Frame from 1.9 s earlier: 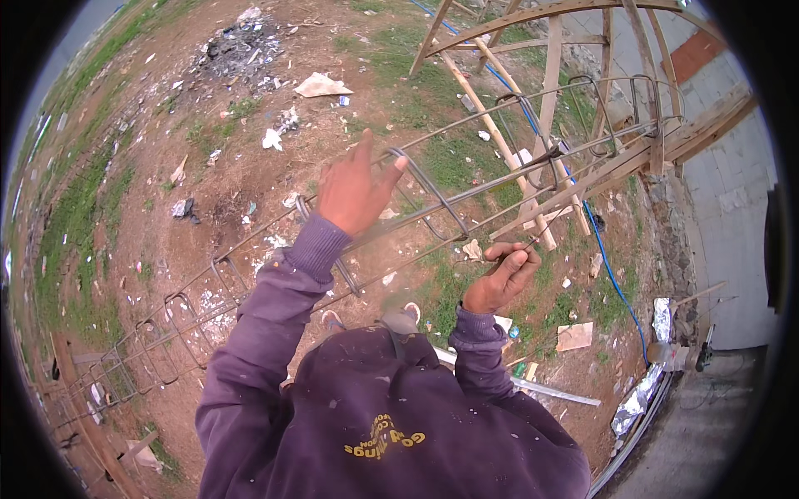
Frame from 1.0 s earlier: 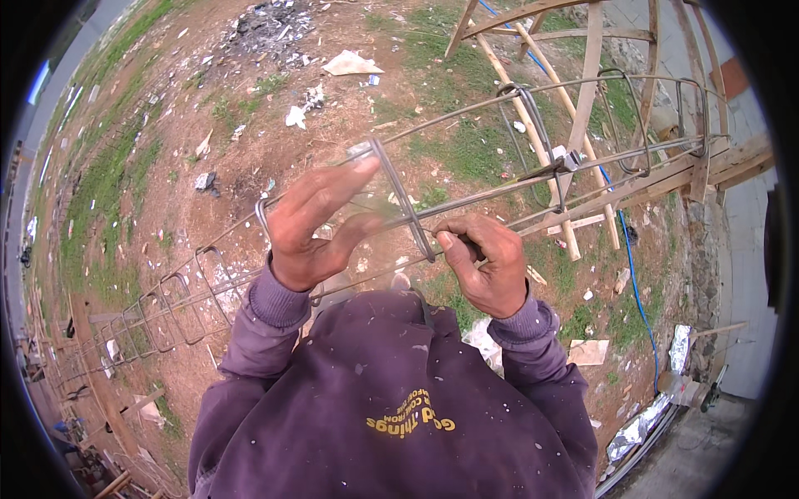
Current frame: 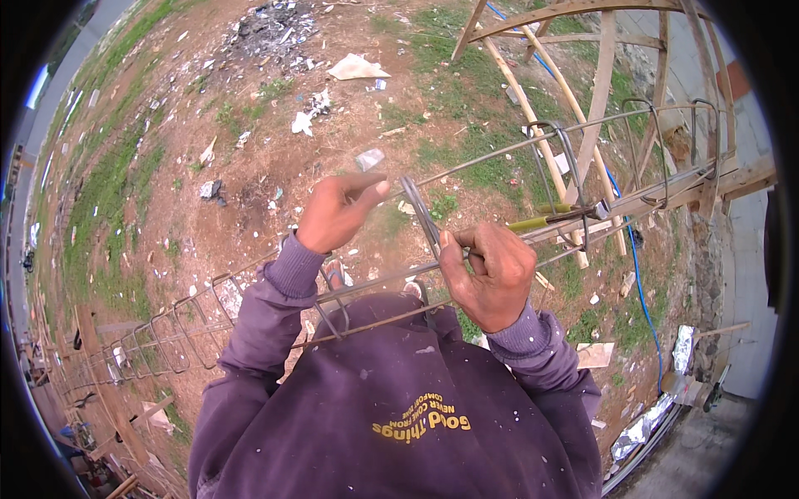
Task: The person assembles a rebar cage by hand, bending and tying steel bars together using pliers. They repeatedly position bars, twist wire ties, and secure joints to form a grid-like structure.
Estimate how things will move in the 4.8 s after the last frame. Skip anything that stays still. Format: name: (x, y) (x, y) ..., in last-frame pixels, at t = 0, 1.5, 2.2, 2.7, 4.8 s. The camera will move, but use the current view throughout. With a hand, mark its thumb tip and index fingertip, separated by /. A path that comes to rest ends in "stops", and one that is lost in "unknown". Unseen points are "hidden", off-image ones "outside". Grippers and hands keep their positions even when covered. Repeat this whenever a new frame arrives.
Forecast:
pliers with yellow-green handles: (564, 217) (564, 217) (564, 217) (564, 217) (533, 134)
rectangular steel stirrup: (423, 218) (445, 256) (444, 263) (446, 268) (433, 254)
thin tie wire: (438, 240) (426, 188) (424, 198) (401, 169) (355, 144)
left hand: (385, 191)/(382, 181) (404, 189)/(397, 192) (414, 186)/(403, 187) (427, 199)/(410, 190) (390, 164)/(395, 162)
right hand: (450, 241)/(463, 247) (448, 224)/(436, 193) (451, 225)/(454, 217) (374, 139)/(377, 123) (527, 126)/(518, 92)

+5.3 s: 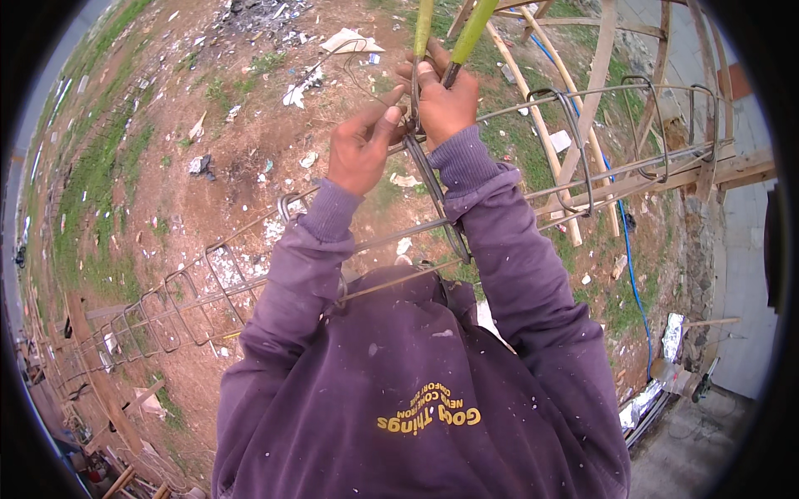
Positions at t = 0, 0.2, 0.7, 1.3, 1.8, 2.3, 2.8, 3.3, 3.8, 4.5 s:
pliers with yellow-green handles: (434, 62) (429, 63) (431, 52) (438, 56) (445, 60) (490, 166) (380, 52) (367, 53) (378, 56) (394, 62)
thin tie wire: (360, 82) (352, 76) (272, 23) hidden hidden hidden outside (348, 53) hidden hidden
left hand: (394, 111)/(396, 91) (394, 110)/(394, 87) (288, 21)/(316, 18) outside (530, 0)/outside (545, 141)/(534, 89) outside/(440, 3) (477, 20)/(443, 6) outside outside
right hand: (420, 63)/(424, 43) (411, 58)/(412, 45) (383, 39)/(397, 54) (354, 86)/(381, 55) (366, 70)/(384, 49) (371, 114)/(404, 89) (338, 110)/(343, 86) (345, 102)/(367, 69) (336, 94)/(365, 71) (344, 99)/(360, 69)

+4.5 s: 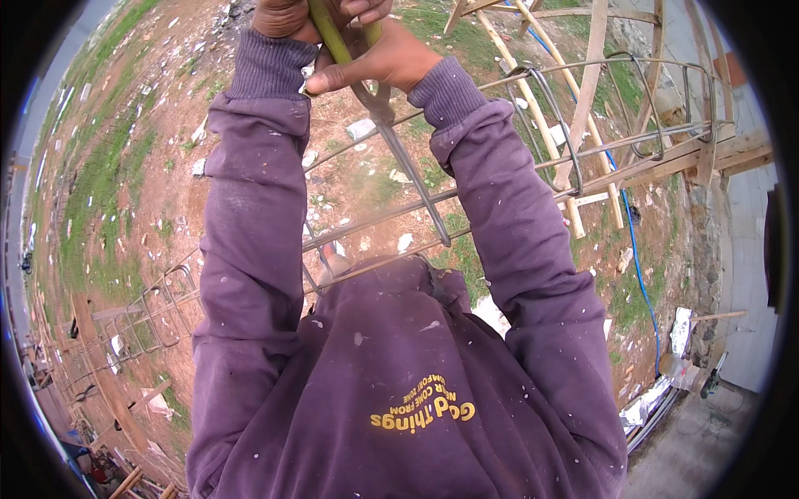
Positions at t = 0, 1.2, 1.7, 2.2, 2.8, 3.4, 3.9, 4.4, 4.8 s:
pliers with yellow-green handles: (350, 50) (305, 111) (469, 78) (546, 164) (543, 247) (443, 165) (444, 171) (419, 198) (419, 198)
thin tie wire: hidden hidden hidden (178, 167) (501, 287) (117, 352) (158, 382) (216, 374) (223, 373)
left hand: outside (151, 67)/(246, 46) (164, 60)/(246, 32) (192, 161)/(228, 168) (497, 312)/(487, 327) (116, 366)/(117, 362) (160, 389)/(180, 389) (228, 412)/(232, 400) (227, 403)/(217, 391)
right hand: (312, 90)/(330, 62) (299, 163)/(304, 103) (452, 61)/(446, 36) (523, 158)/(519, 126) (539, 282)/(535, 239) (471, 154)/(475, 155) (490, 158)/(487, 149) (207, 356)/(212, 348) (207, 348)/(209, 342)

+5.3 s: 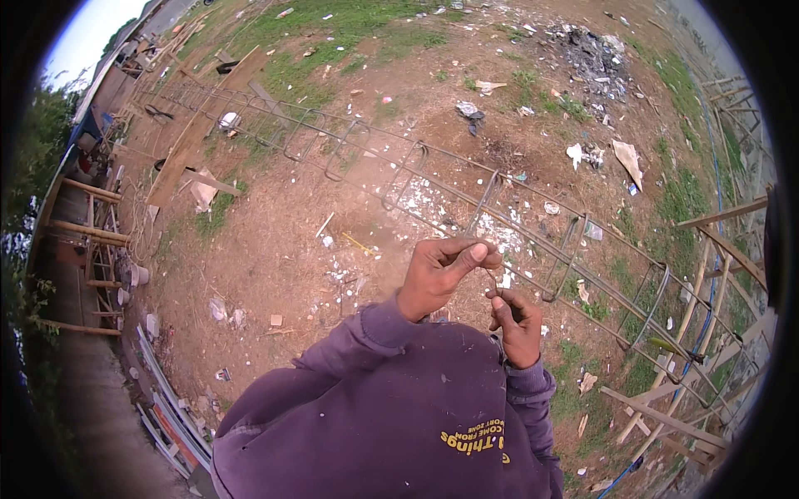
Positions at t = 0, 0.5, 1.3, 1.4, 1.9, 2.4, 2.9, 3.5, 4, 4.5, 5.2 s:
rectangular steel stirrup: (571, 257) (571, 257) (571, 257) (571, 257) (641, 300) (642, 303) (640, 310) (637, 313) stops
thin tie wire: (491, 274) (447, 300) (616, 332) (625, 322) (637, 294) (637, 288) (635, 285) (658, 271) (655, 267) (648, 272) (658, 278)
left hand: (477, 248)/(489, 244) (432, 290)/(421, 314) (633, 276)/(638, 254) (635, 271)/(640, 250) (650, 259)/(649, 251) (659, 267)/(643, 268) (661, 275)/(638, 277) (656, 273)/(641, 278) (658, 281)/(634, 281) stops
right hand: (494, 301)/(487, 293) (459, 309)/(451, 308) (633, 324)/(624, 314) (641, 309)/(632, 301) (640, 301)/(640, 285) (638, 296)/(639, 280) (636, 292)/(636, 277) (676, 279)/(679, 280) (671, 274)/(673, 276) (642, 302)/(643, 297) (671, 298)/(673, 299)

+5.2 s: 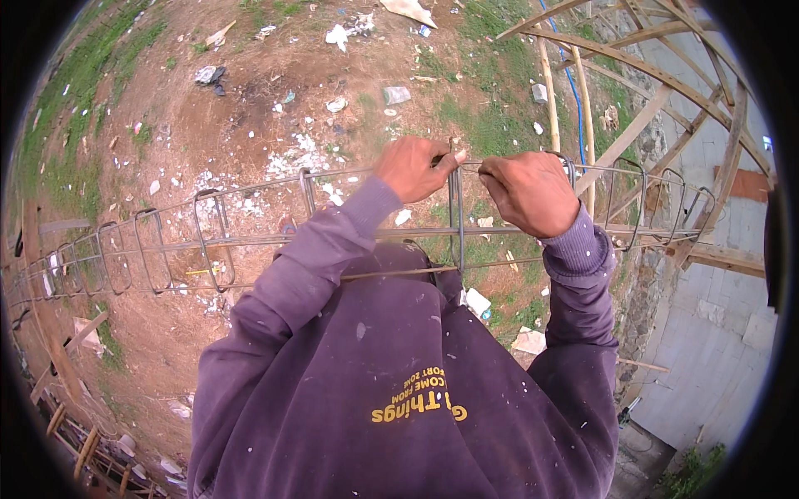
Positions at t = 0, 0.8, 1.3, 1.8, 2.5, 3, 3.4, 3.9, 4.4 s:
pliers with yellow-green handles: (558, 220) (558, 220) (558, 220) (570, 211) (607, 256) (561, 265) (585, 224) (510, 94) (496, 81)
rectangular steel stirrup: (458, 218) (459, 213) (461, 200) (459, 211) (467, 215) (484, 214) stops
thin tie wire: (458, 156) (456, 137) (449, 171) (445, 153) (446, 151) (439, 137) (443, 139) (447, 144) (463, 117)
left hand: (458, 160)/(438, 166) (463, 147)/(437, 170) (463, 170)/(433, 168) (457, 156)/(432, 161) (449, 154)/(436, 145) (432, 140)/(433, 133) (435, 144)/(438, 126) (439, 144)/(434, 137) (472, 102)/(455, 105)
right hand: (488, 179)/(494, 177) (463, 141)/(478, 134) (473, 207)/(482, 193) (602, 234)/(598, 210) (625, 293)/(626, 281) (548, 284)/(538, 272) (583, 215)/(587, 189) (502, 93)/(526, 51) (499, 64)/(491, 37)

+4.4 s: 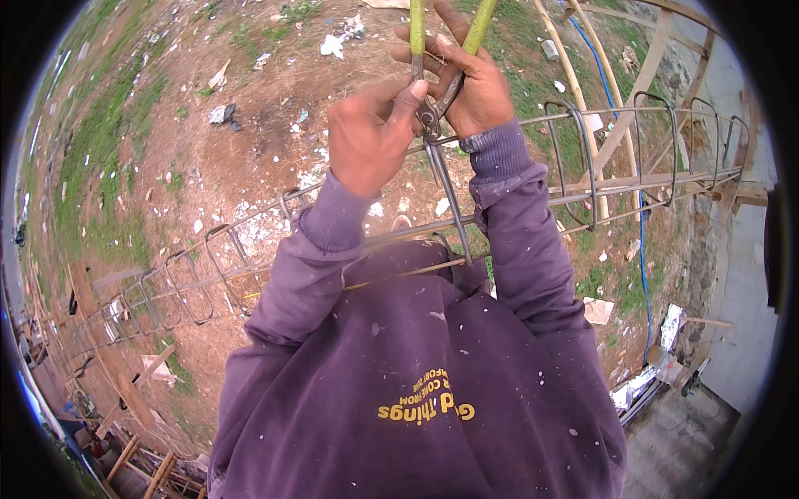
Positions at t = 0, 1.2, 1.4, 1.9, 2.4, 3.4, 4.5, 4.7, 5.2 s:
pliers with yellow-green handles: (442, 56) (462, 70) (525, 142) (410, 48) (426, 58) (467, 30) (457, 19) (428, 62) (425, 54)
left hand: (422, 88)/(413, 95) (552, 133)/(528, 113) (578, 192)/(553, 170) outside outside/(486, 7) (564, 22)/(501, 25) (573, 28)/(502, 33) outside/(495, 11) (548, 2)/outside
right hand: (442, 36)/(431, 10) (391, 164)/(389, 107) (403, 174)/(402, 121) (367, 60)/(396, 32) (374, 88)/(385, 78) (382, 77)/(418, 50) (374, 100)/(405, 56) (386, 95)/(388, 75) (386, 73)/(390, 62)

